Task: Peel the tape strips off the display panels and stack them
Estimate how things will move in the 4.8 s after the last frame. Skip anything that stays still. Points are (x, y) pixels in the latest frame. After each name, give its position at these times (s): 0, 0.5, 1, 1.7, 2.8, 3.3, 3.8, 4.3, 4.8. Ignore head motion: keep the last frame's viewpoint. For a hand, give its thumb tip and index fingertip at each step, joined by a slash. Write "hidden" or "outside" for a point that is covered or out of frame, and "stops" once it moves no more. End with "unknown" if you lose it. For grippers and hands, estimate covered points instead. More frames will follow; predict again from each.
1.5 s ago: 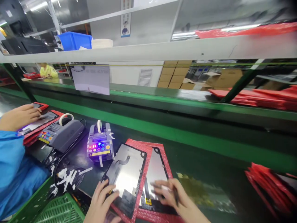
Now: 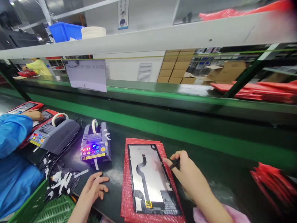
black tweezers: (175, 164) (164, 184) (162, 171) (150, 166) (175, 165) (210, 162) outside (173, 166) hidden
display panel with flex cable: (151, 178) (151, 178) (151, 178) (151, 178) (155, 176) (176, 171) (213, 163) (153, 175) (165, 175)
red bubble wrap sheet: (127, 189) (127, 189) (127, 189) (127, 189) (154, 217) (157, 199) (160, 169) (158, 218) (144, 174)
white tape strip: (96, 164) (142, 191) (148, 190) (138, 170) hidden hidden hidden hidden hidden
left hand: (100, 175)/(102, 173) (137, 207)/(145, 210) unknown
right hand: (164, 159)/(173, 160) (150, 189)/(162, 181) (146, 179)/(156, 172) (135, 169)/(148, 165) (162, 162)/(177, 162) unknown

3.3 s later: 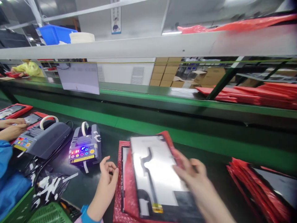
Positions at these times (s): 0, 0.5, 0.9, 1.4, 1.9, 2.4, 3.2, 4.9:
black tweezers: (189, 158) (252, 148) (160, 164) hidden outside hidden hidden (217, 208)
display panel with flex cable: (156, 168) (183, 158) (139, 174) (149, 172) (149, 172) (149, 172) (149, 172) hidden
red bubble wrap sheet: (138, 194) (138, 166) (141, 213) (130, 172) (130, 172) (130, 172) (130, 172) hidden
display panel with flex cable: (281, 189) (281, 189) (281, 189) (281, 189) (281, 189) outside (267, 173) (135, 168)
red bubble wrap sheet: hidden hidden hidden outside outside outside outside (141, 199)
left hand: (117, 167)/(109, 158) (112, 172)/(111, 167) (105, 172)/(106, 170) (190, 218)/(194, 220) outside outside/(270, 217) (245, 168)/(214, 161) (126, 180)/(122, 175)

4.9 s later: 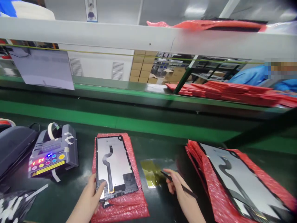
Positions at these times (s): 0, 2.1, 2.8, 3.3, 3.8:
black tweezers: (180, 185) (139, 201) (138, 203) (151, 193) (126, 158)
white tape strip: (56, 177) (97, 183) (103, 189) (110, 193) (109, 160)
left hand: (106, 179)/(103, 175) (104, 202)/(107, 184) (109, 204)/(113, 190) (114, 212)/(122, 201) (115, 206)/(126, 207)
right hand: (173, 175)/(165, 175) (123, 187)/(128, 201) (122, 190)/(126, 203) (138, 180)/(134, 186) (110, 162)/(124, 159)

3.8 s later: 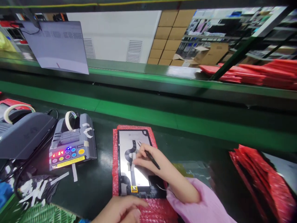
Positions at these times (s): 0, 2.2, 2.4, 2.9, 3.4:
black tweezers: (151, 159) hidden outside (178, 172) (166, 180)
display panel with flex cable: (284, 172) outside (240, 207) (148, 163) (135, 166)
red bubble wrap sheet: (276, 189) outside (200, 182) (141, 210) (134, 210)
left hand: (138, 211)/(147, 209) outside/(273, 190) (229, 208)/(208, 179) (120, 168)/(114, 176) (110, 172)/(110, 179)
right hand: (132, 161)/(147, 159) outside (248, 213)/(260, 220) (166, 164)/(173, 169) (154, 169)/(163, 176)

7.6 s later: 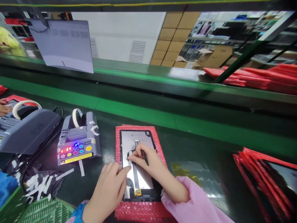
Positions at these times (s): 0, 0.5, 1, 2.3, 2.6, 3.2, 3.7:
black tweezers: (144, 156) (149, 137) hidden (252, 218) (233, 204) outside (177, 217)
display panel with flex cable: (284, 180) (284, 180) (284, 180) (133, 168) (138, 168) stops
red bubble wrap sheet: hidden (292, 205) (292, 205) (158, 196) (153, 208) stops
white tape strip: (82, 168) (82, 168) (82, 168) (82, 168) (82, 168) (84, 174) hidden
yellow tape piece: hidden hidden hidden hidden (196, 183) (172, 199) (136, 197)
left hand: (123, 175)/(130, 169) (124, 175)/(130, 172) outside (124, 169)/(114, 158) unknown
right hand: (129, 157)/(141, 158) (141, 136)/(148, 137) outside (240, 201)/(220, 195) (217, 189)/(208, 194) (203, 205)/(196, 218) (153, 198)/(155, 212)

